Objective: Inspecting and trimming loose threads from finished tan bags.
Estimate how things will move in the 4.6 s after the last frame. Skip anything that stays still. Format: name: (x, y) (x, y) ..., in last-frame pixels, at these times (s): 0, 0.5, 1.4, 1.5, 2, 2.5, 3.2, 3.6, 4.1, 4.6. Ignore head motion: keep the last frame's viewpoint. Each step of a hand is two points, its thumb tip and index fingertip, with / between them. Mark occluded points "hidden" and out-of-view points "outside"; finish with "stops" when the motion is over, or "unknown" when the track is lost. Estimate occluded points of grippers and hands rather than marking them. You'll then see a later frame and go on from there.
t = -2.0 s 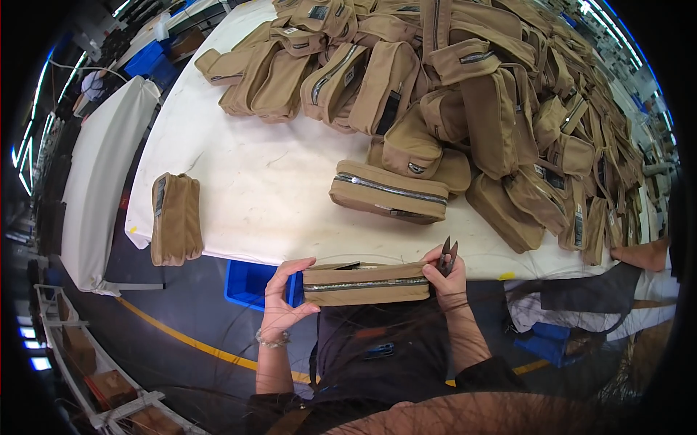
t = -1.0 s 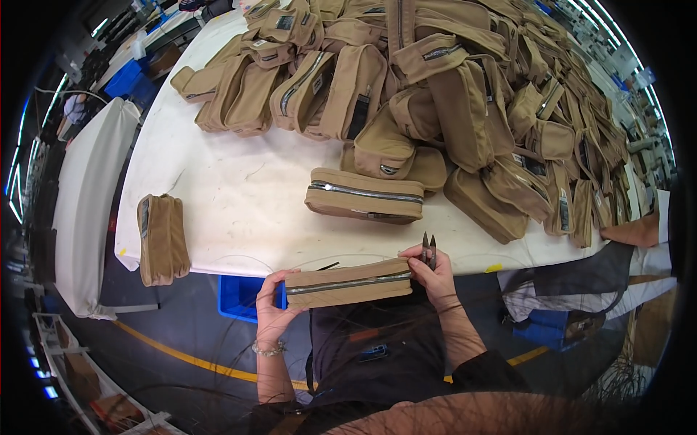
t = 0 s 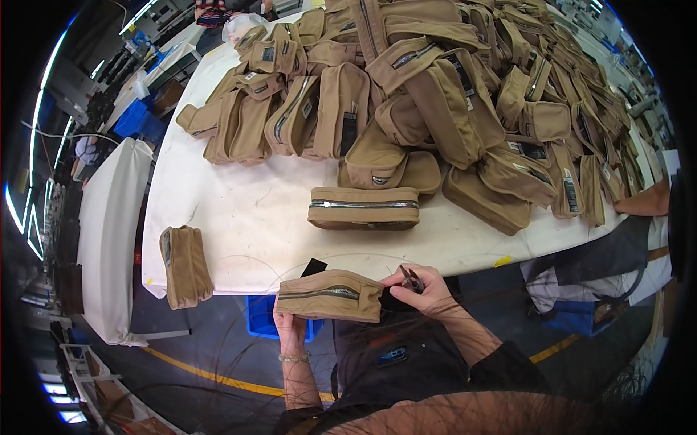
tan zippered pouch: (330, 296) (330, 295) (335, 293) (335, 293) (329, 316) (327, 321) (330, 314) (327, 304) stops
metal thread snips: (412, 279) (416, 281) (392, 299) (392, 294) (374, 300) (367, 298) (370, 289) (371, 282) (347, 283) (344, 279)
left hand: (288, 308)/(288, 285) (285, 308)/(287, 284) (351, 330)/(332, 308) (350, 332)/(336, 312) (317, 327)/(318, 322) (315, 339)/(316, 330) (314, 324)/(316, 318) (309, 310)/(308, 299) stops
right hand: (390, 292)/(382, 284) (393, 292)/(384, 278) (364, 308)/(375, 304) (362, 307)/(375, 303) (347, 311)/(361, 307) (341, 312)/(350, 309) (343, 302)/(353, 300) (351, 294)/(362, 280) (343, 306)/(356, 274) (337, 305)/(353, 272)

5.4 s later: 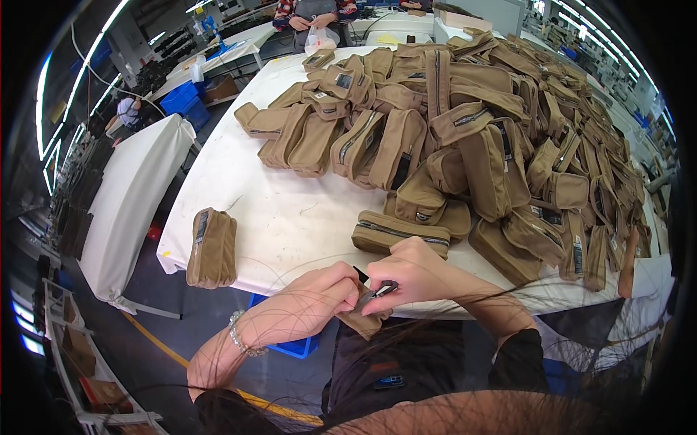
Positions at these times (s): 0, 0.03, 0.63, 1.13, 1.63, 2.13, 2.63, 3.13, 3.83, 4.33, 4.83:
tan zippered pouch: (358, 312) (358, 312) (357, 312) (354, 308) (354, 296) (386, 273) (398, 281) (408, 285) (401, 288) (387, 294) (397, 309)
metal thread snips: (380, 293) (380, 293) (379, 293) (379, 296) (395, 293) (451, 266) (462, 275) (474, 275) (468, 280) (452, 285) (465, 289)
left hand: (345, 313)/(348, 304) (345, 313)/(348, 304) (345, 314)/(348, 305) (343, 308)/(347, 301) (308, 346)/(301, 337) (324, 318)/(317, 318) (347, 312)/(345, 296) (352, 320)/(350, 300) (341, 318)/(340, 302) (332, 325)/(319, 296) (363, 303)/(356, 278)
right hand: (368, 316)/(385, 289) (368, 316)/(385, 289) (368, 316)/(385, 287) (372, 319)/(385, 288) (376, 307)/(390, 297) (436, 268)/(436, 270) (451, 277)/(447, 280) (459, 283)/(451, 286) (453, 287)/(445, 290) (446, 286)/(437, 282) (454, 291)/(446, 284)

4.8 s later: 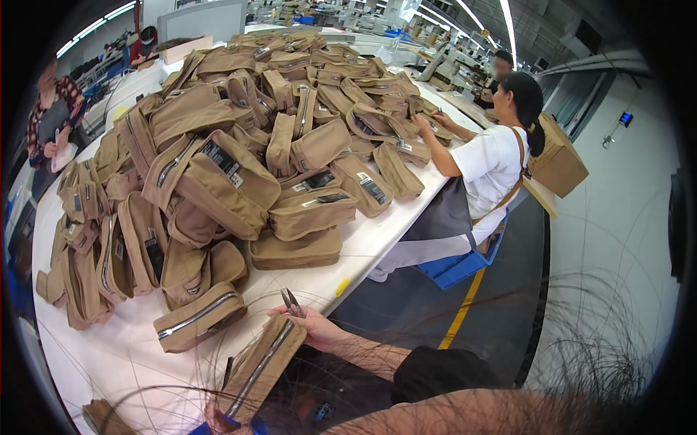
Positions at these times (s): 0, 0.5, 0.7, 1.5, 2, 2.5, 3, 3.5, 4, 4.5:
tan zippered pouch: (259, 368) (264, 361) (261, 361) (260, 367) (263, 367) (269, 369) (269, 373) (139, 410) (138, 417) (138, 417)
left hand: (234, 386)/(210, 371) (229, 364)/(209, 353) (228, 387)/(206, 379) (230, 393)/(195, 392) (244, 394)/(214, 391) (246, 398)/(232, 391) (255, 400)/(234, 393) outside (196, 424)/(184, 432) (191, 345)/(157, 328)
right hand: (285, 316)/(275, 314) (291, 303)/(277, 309) (293, 308)/(277, 308) (300, 313)/(279, 307) (299, 311)/(279, 307) (299, 304)/(282, 308) (292, 308)/(281, 311) (287, 314)/(285, 320) stops

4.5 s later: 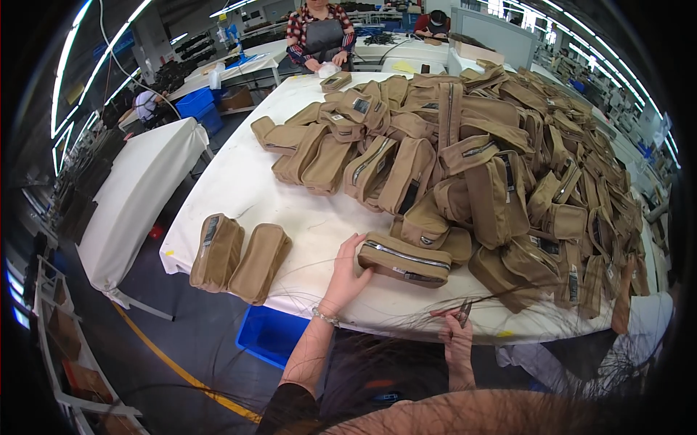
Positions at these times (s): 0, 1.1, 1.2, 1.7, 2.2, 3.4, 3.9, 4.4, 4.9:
tan zippered pouch: (404, 261) (401, 300) (402, 300) (399, 298) (401, 319) (380, 308) (376, 326) (376, 321) (378, 320)
metal thread snips: (463, 313) (464, 307) (465, 306) (456, 309) (429, 359) (402, 338) (405, 323) (408, 308) (410, 303)
left hand: (370, 269)/(361, 235) (350, 360)/(337, 341) (353, 363)/(340, 342) (380, 357)/(377, 326) (410, 317)/(415, 287) (403, 324)/(391, 314) (395, 318)/(389, 316) (384, 307)/(382, 305) (395, 332)/(386, 317)
right hand: (451, 315)/(445, 316) (446, 307)/(451, 297) (447, 307)/(452, 296) (442, 312)/(455, 286) (412, 355)/(439, 334) (388, 346)/(403, 325) (389, 330)/(400, 311) (397, 308)/(402, 302) (398, 304)/(409, 295)

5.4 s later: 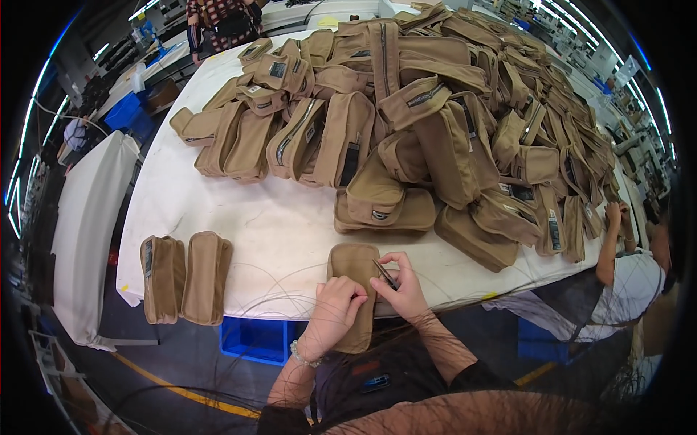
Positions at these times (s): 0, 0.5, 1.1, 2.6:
metal thread snips: (387, 276) (402, 300) (390, 303) (400, 308)
left hand: (363, 298)/(361, 295) (363, 291)/(364, 289) (362, 292)/(363, 289) (371, 326)/(371, 323)
right hand: (373, 279)/(381, 261) (396, 302)/(396, 287) (388, 305)/(389, 293) (392, 307)/(398, 302)

